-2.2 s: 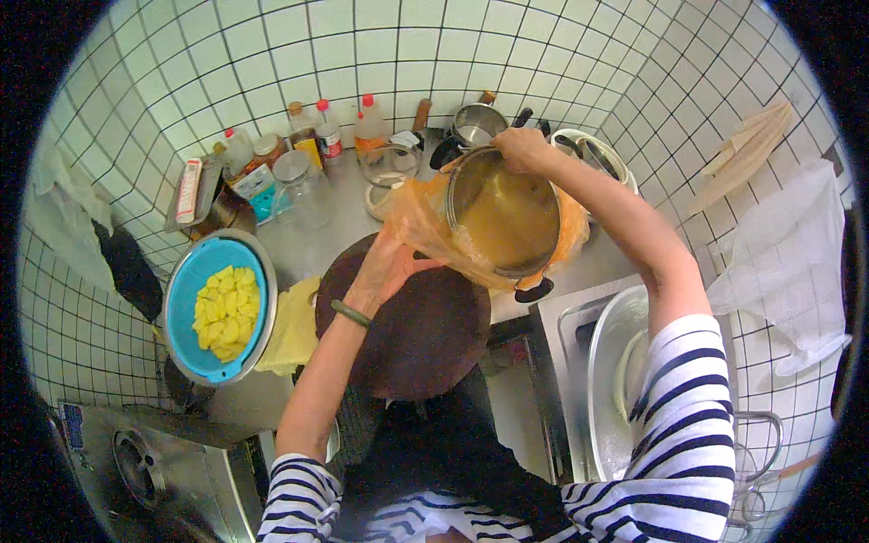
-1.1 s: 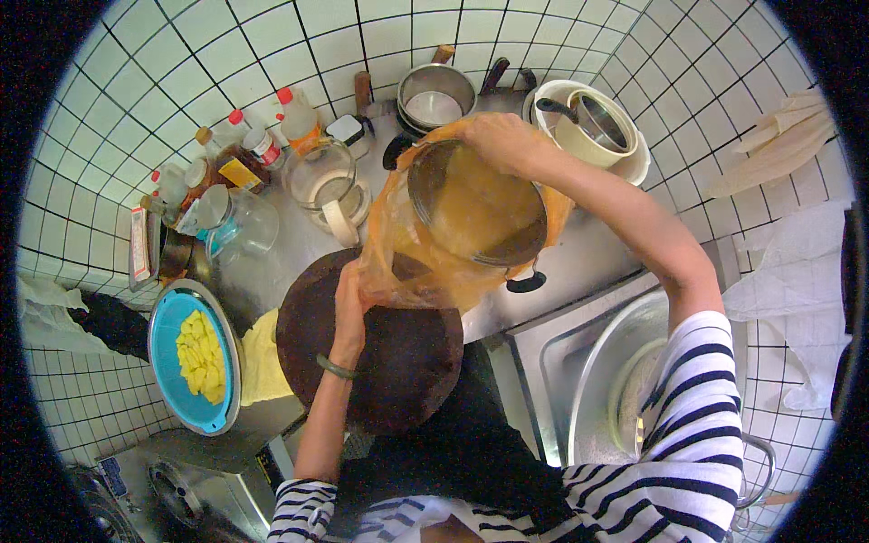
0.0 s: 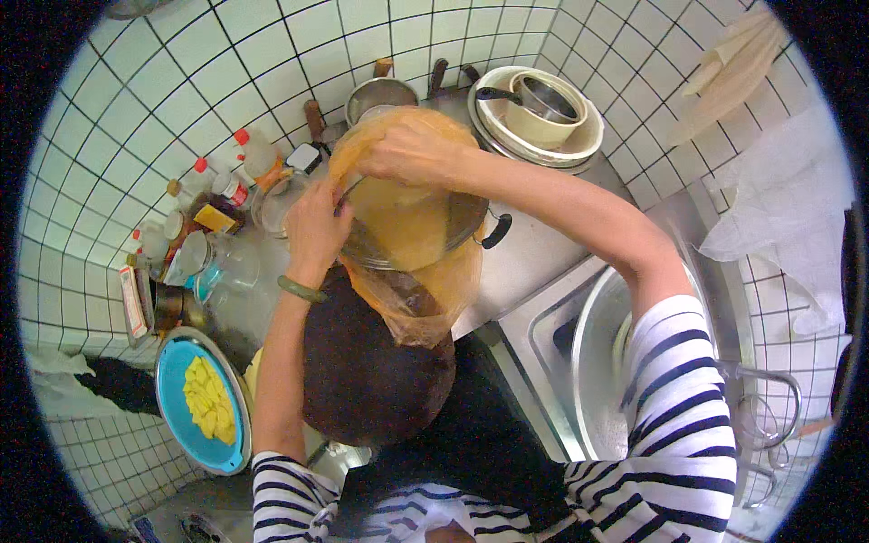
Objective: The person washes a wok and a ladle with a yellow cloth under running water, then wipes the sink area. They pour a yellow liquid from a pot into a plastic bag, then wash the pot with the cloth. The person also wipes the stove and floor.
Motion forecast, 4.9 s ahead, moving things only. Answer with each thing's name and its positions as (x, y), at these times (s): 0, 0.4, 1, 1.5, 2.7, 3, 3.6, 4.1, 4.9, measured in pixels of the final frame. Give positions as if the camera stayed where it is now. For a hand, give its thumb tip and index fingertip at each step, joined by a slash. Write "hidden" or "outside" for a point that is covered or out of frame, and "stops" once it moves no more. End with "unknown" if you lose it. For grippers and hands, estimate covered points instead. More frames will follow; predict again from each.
steel pot with black handles: (407, 210) (411, 211) (417, 211) (412, 205) (414, 221) (412, 207) (415, 205) (407, 199) (405, 191)
left hand: (345, 203)/(336, 190) (340, 198)/(323, 209) (346, 181)/(341, 205) (332, 187)/(333, 204) (346, 229)/(329, 243) (348, 223)/(329, 234) (353, 225)/(336, 233) (354, 225)/(336, 236) (342, 218)/(323, 230)
right hand: (381, 165)/(360, 165) (402, 158)/(365, 158) (413, 146)/(380, 138) (464, 202)/(465, 181) (385, 177)/(387, 155) (353, 205)/(353, 198) (426, 193)/(425, 182) (408, 188)/(404, 179) (406, 158)/(404, 149)

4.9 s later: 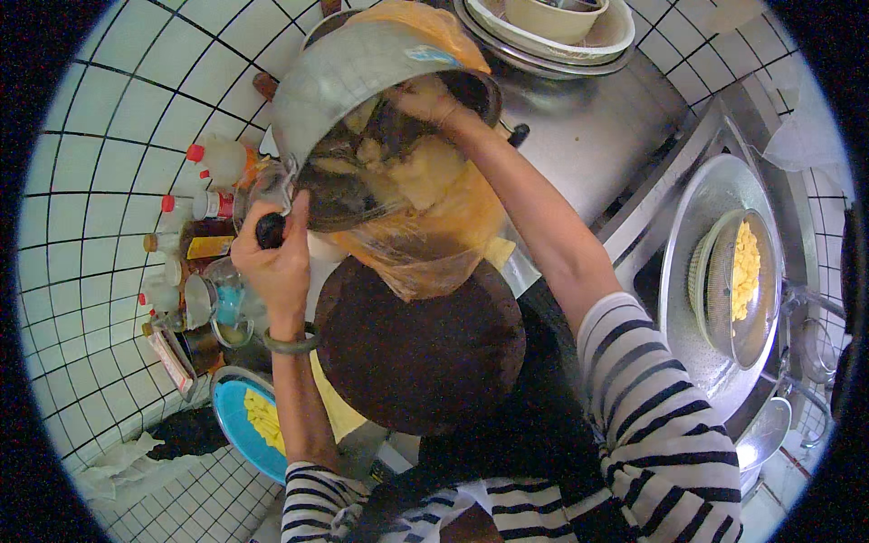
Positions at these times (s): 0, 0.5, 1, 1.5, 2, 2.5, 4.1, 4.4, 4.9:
steel pot with black handles: (380, 129) (377, 123) (376, 115) (398, 117) (380, 126) (387, 132) (341, 83) (305, 81) (246, 90)
orange plastic bag: (428, 233) (428, 233) (428, 233) (428, 233) (428, 233) (428, 233) (428, 233) (445, 175) (432, 150)
left hand: (303, 197)/(286, 222) (307, 194)/(291, 218) (312, 180)/(295, 212) (316, 182)/(301, 211) (324, 200)/(300, 225) (316, 209)/(301, 229) (280, 187)/(281, 226) (209, 207)/(216, 242) (119, 259)/(159, 284)
right hand: (372, 88)/(368, 78) (385, 167)/(384, 162) (397, 77)/(399, 64) (384, 156)/(374, 157) (359, 103)/(350, 80) (386, 172)/(388, 174) (401, 165)/(403, 177) (418, 169)/(415, 164) (412, 158)/(404, 145)

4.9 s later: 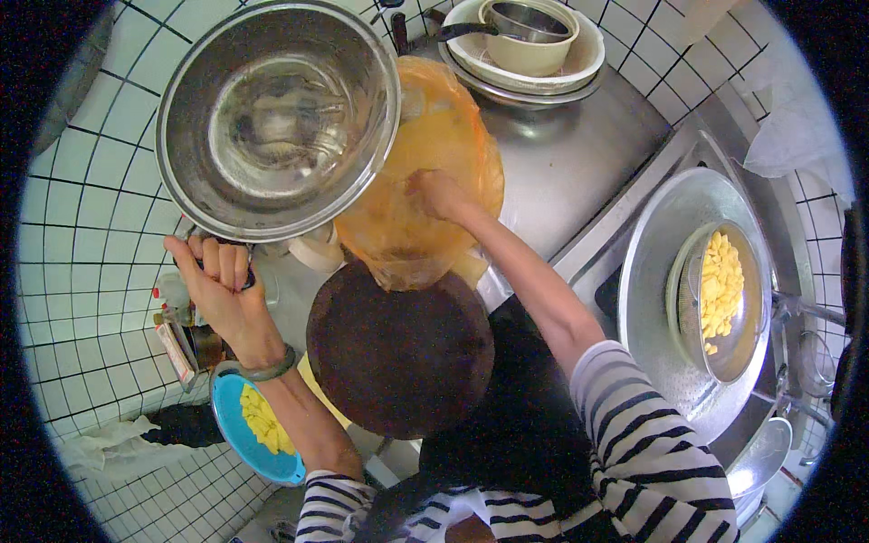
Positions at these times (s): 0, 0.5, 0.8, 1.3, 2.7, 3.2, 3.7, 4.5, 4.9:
steel pot with black handles: (278, 122) (268, 128) (267, 126) (269, 145) (213, 181) (166, 187) (67, 201) hidden hidden
orange plastic bag: (421, 176) (403, 179) (394, 188) (371, 184) (245, 239) (191, 199) (817, 147) hidden hidden
left hand: (165, 240)/(198, 264) (166, 249)/(193, 275) (169, 253)/(195, 285) (188, 274)/(201, 294) (166, 305)/(182, 332) (134, 311)/(148, 339) (79, 333)/(103, 371) unknown
right hand: (414, 184)/(407, 173) (419, 174)/(416, 162) (409, 170)/(410, 169) (406, 148)/(406, 142) (366, 194)/(385, 189) outside/(244, 16) unknown

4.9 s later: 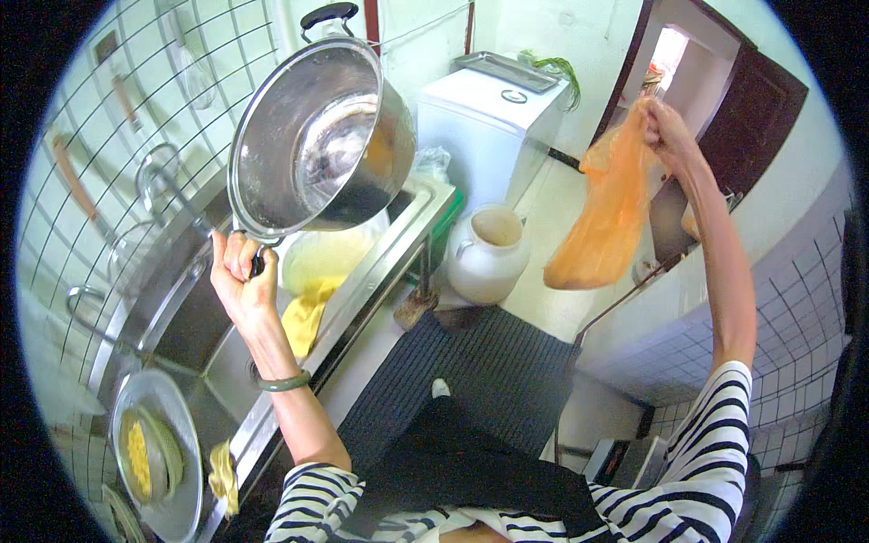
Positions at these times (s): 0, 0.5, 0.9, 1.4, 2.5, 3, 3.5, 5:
steel pot with black handles: (320, 138) (307, 146) (325, 141) (314, 151) hidden (298, 159) (315, 151) (310, 151)
orange plastic bag: (602, 210) (505, 190) (418, 162) (383, 181) (371, 204) (383, 211) (386, 211) (376, 225)
left hand: (215, 223)/(225, 257) (233, 206)/(242, 229) (267, 194)/(276, 209) (269, 201)/(281, 216) unknown
right hand: (637, 97)/(644, 108) (554, 124)/(554, 132) (411, 120)/(410, 125) (370, 140)/(373, 149) (378, 202)/(382, 204) (412, 207)/(413, 210) (404, 205)/(408, 200) (374, 258)/(374, 253)

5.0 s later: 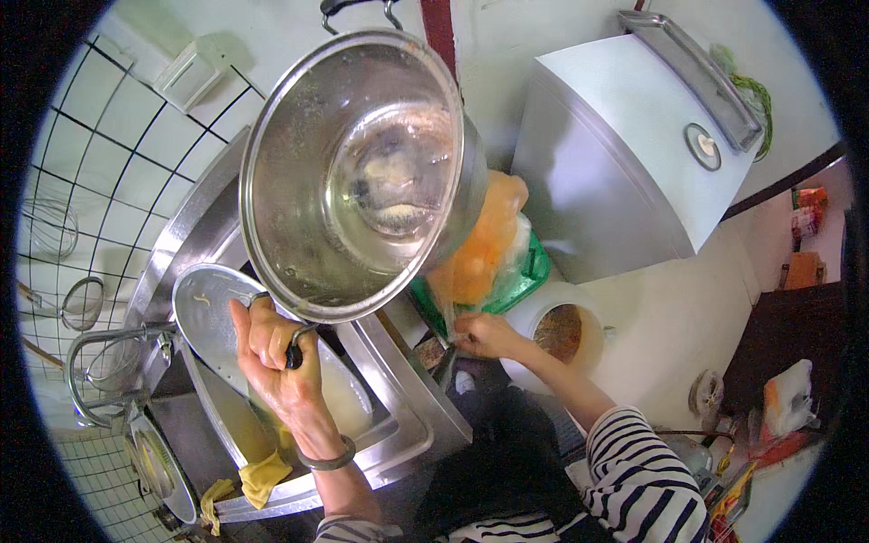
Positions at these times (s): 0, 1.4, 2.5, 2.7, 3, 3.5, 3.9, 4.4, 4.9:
steel pot with black handles: (360, 176) (373, 198) (379, 201) (410, 224) (380, 244) (345, 299) (377, 301) (218, 469) outside
orange plastic bag: (479, 247) (454, 290) (455, 323) stops
left hand: (228, 301)/(247, 337) (253, 307)/(271, 345) (270, 319)/(290, 359) (298, 345)/(322, 385) (291, 387)/(320, 423) (297, 416)/(316, 433) (351, 436)/(349, 430) outside/(285, 541) outside
right hand: (462, 334)/(464, 325) (481, 231)/(478, 222) (516, 274)/(499, 247) (488, 301)/(490, 265) (512, 231)/(490, 197) (462, 211)/(436, 215) (476, 228)/(453, 222) (481, 237)/(469, 237) (299, 424)/(303, 423)

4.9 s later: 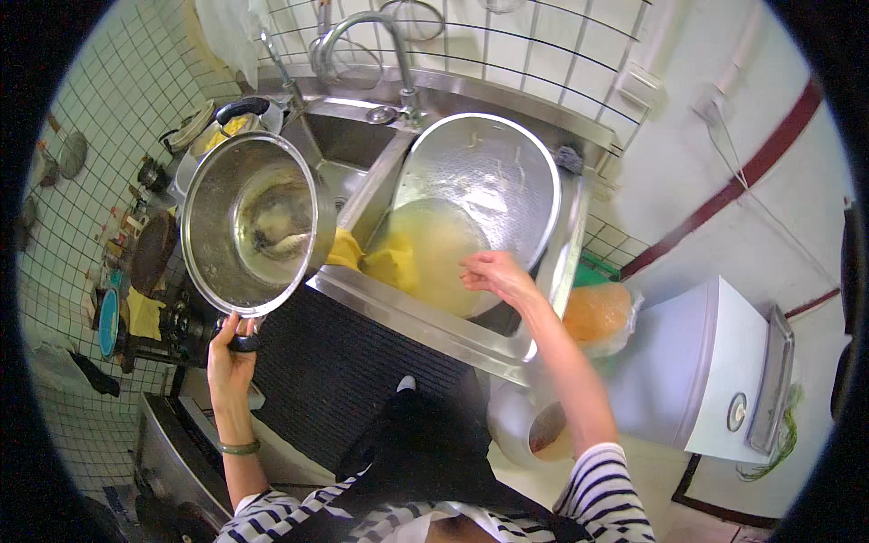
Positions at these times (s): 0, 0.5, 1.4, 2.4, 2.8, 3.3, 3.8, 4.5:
steel pot with black handles: (257, 223) (235, 227) (408, 200) (536, 303) (547, 317) (548, 325) stops
yellow dishcloth: (392, 261) (404, 265) (392, 85) (564, 260) (563, 271) (571, 262) (582, 254) (573, 267)
left hand: (230, 317)/(232, 311) (200, 300)/(196, 302) (334, 233)/(343, 231) (472, 347)/(477, 347) (491, 374)/(497, 370) (555, 240)/(574, 255) (559, 224)/(568, 264) (562, 247)/(553, 270)
right hand: (467, 263)/(463, 266) (417, 270)/(426, 268) (423, 18)/(414, 32) (524, 200)/(526, 193) (560, 186)/(556, 193) (613, 183)/(598, 206) (565, 236)/(561, 226) (586, 216)/(570, 233)

